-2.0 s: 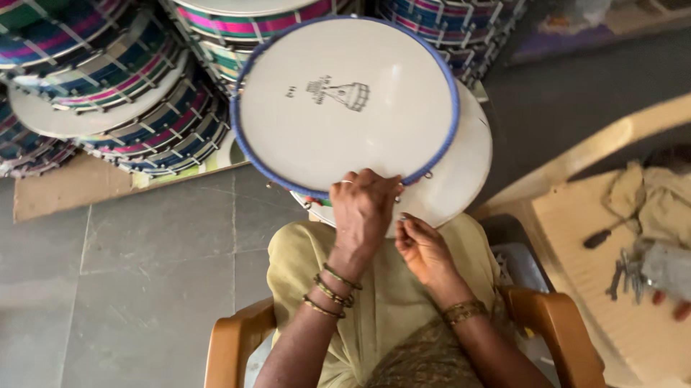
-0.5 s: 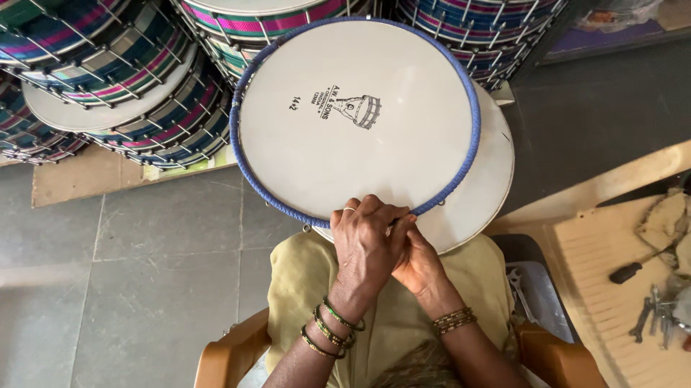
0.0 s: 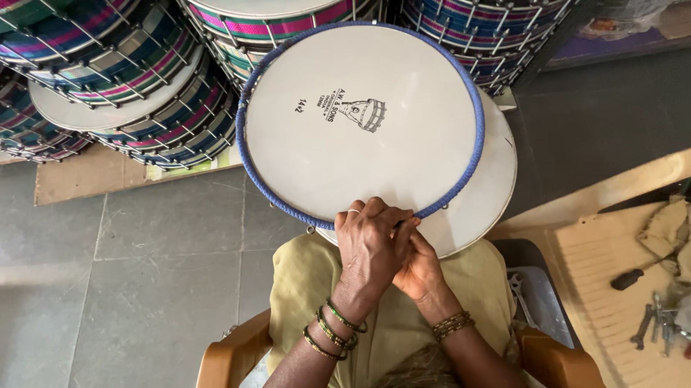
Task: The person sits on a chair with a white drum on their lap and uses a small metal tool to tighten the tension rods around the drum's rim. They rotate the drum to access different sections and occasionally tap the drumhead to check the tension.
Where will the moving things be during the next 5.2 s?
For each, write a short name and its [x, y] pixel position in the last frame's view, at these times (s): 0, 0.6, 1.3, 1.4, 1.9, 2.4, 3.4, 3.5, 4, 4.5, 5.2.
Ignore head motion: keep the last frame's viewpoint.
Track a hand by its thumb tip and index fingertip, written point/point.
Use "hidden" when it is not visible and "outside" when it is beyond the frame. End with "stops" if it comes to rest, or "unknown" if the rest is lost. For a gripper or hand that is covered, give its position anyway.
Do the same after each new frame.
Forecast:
white drum with blue rim: [360, 125] [358, 121] [357, 127] [357, 125] [356, 127] [356, 129] [358, 128] [358, 128] [362, 124] [364, 127] [377, 136]
left hand: [415, 222]/[409, 215] [415, 222]/[409, 215] [413, 224]/[407, 218] [413, 223]/[406, 217] [412, 224]/[405, 217] [413, 226]/[405, 219] [413, 224]/[407, 218] [414, 224]/[408, 218] [415, 221]/[410, 213] [259, 128]/[223, 115] [266, 130]/[257, 116]
right hand: [409, 223]/[401, 222] [415, 225]/[405, 227] [413, 229]/[409, 232] [411, 224]/[405, 235] [414, 226]/[406, 237] [414, 231]/[409, 233] [414, 229]/[407, 236] [414, 230]/[408, 235] [432, 220]/[421, 226] [542, 140]/[533, 139] [471, 119]/[478, 96]

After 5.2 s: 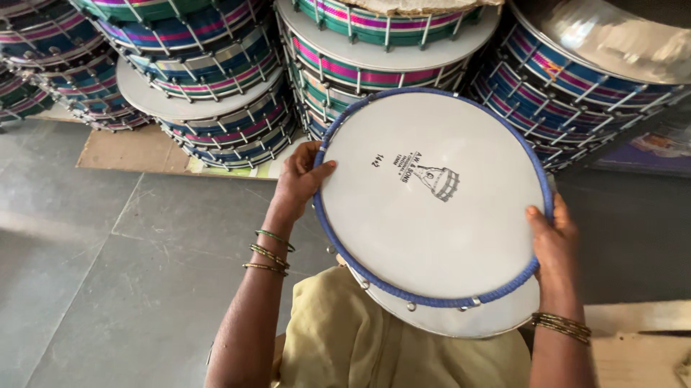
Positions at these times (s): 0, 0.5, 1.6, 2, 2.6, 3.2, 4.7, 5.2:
white drum with blue rim: [433, 197] [462, 205] [466, 217] [462, 210] [460, 202] [469, 221] [452, 243] [453, 239]
left hand: [334, 164]/[329, 149] [343, 225]/[356, 197] [419, 242]/[428, 214] [423, 260]/[427, 233] [437, 253]/[435, 235] [440, 271]/[448, 246] [387, 344]/[399, 319] [383, 337]/[402, 323]
right hand: [528, 208]/[539, 188] [539, 197]/[545, 184] [462, 279]/[456, 248] [441, 275]/[457, 249] [455, 270]/[466, 252] [469, 279]/[482, 258] [406, 356]/[428, 322] [422, 369]/[424, 329]

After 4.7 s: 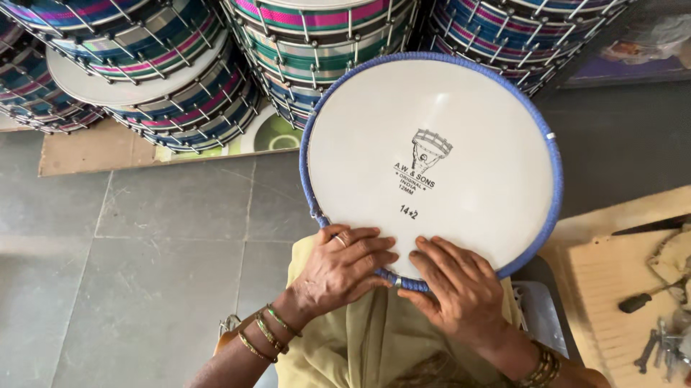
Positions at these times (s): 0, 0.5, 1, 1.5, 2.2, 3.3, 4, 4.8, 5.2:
white drum with blue rim: [430, 172] [432, 170] [433, 171] [432, 173] [430, 170] [418, 164] stops
left hand: [384, 283]/[390, 256] [378, 277]/[394, 259] [381, 284]/[394, 267] [381, 286]/[391, 269] [391, 285]/[394, 267] [410, 294]/[419, 278] [421, 297]/[424, 280] [420, 298]/[423, 281] [418, 300]/[416, 279]
right hand: [404, 289]/[419, 254] [421, 298]/[417, 262] [419, 298]/[419, 268] [423, 293]/[423, 266] [425, 283]/[427, 260] [428, 292]/[419, 285] [418, 283]/[409, 288] [416, 283]/[414, 293] [414, 284]/[413, 297]

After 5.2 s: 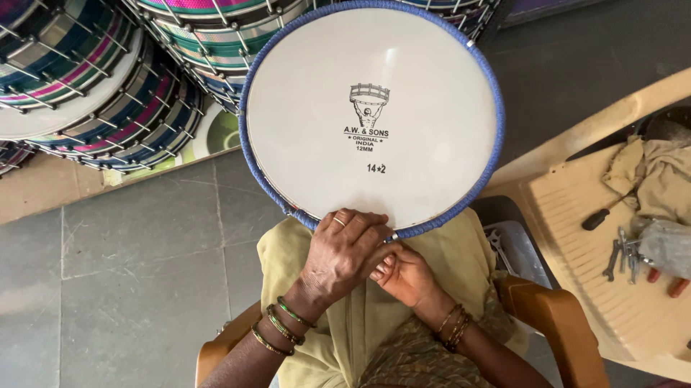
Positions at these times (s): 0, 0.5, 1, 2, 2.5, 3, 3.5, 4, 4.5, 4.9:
left hand: [392, 249]/[386, 230] [396, 250]/[384, 228] [391, 248]/[388, 227] [389, 248]/[387, 227] [396, 248]/[387, 226] [375, 243]/[387, 221] [371, 240]/[388, 212] [392, 247]/[388, 221] stops

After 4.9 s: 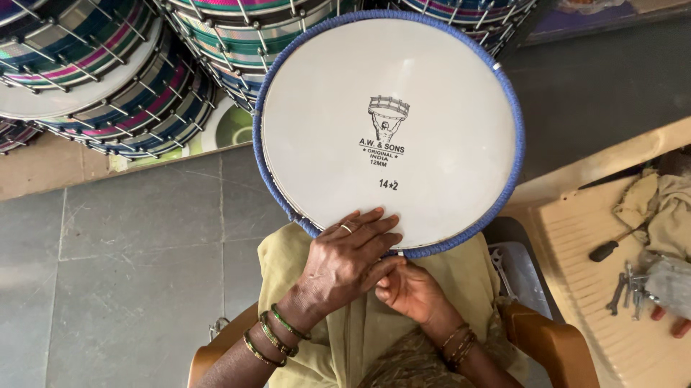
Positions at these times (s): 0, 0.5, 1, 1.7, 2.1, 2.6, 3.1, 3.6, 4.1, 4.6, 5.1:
left hand: [397, 263]/[395, 238] [396, 262]/[394, 239] [391, 267]/[395, 242] [383, 259]/[396, 235] [400, 264]/[394, 217] [370, 248]/[392, 221] [367, 252]/[391, 230] [372, 257]/[378, 234] [293, 176]/[282, 179] [298, 174]/[276, 186] [265, 121]/[246, 122]

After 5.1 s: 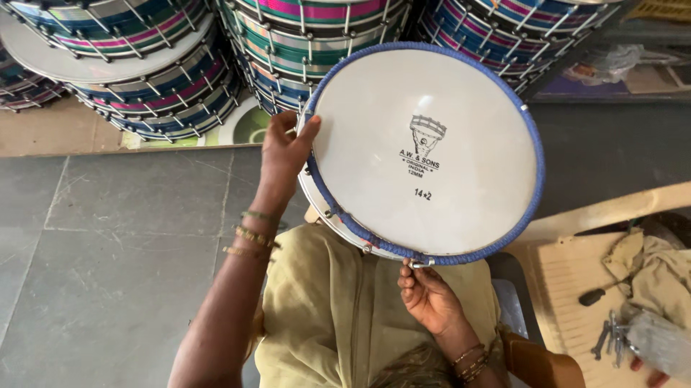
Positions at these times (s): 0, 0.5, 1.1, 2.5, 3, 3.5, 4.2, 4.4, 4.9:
left hand: [319, 120]/[296, 118] [330, 102]/[331, 104] [362, 112]/[351, 94] [424, 275]/[436, 263] stops
right hand: [420, 270]/[410, 265] [418, 274]/[410, 270] [416, 274]/[412, 269] [418, 268]/[413, 278] [423, 273]/[414, 281] stops

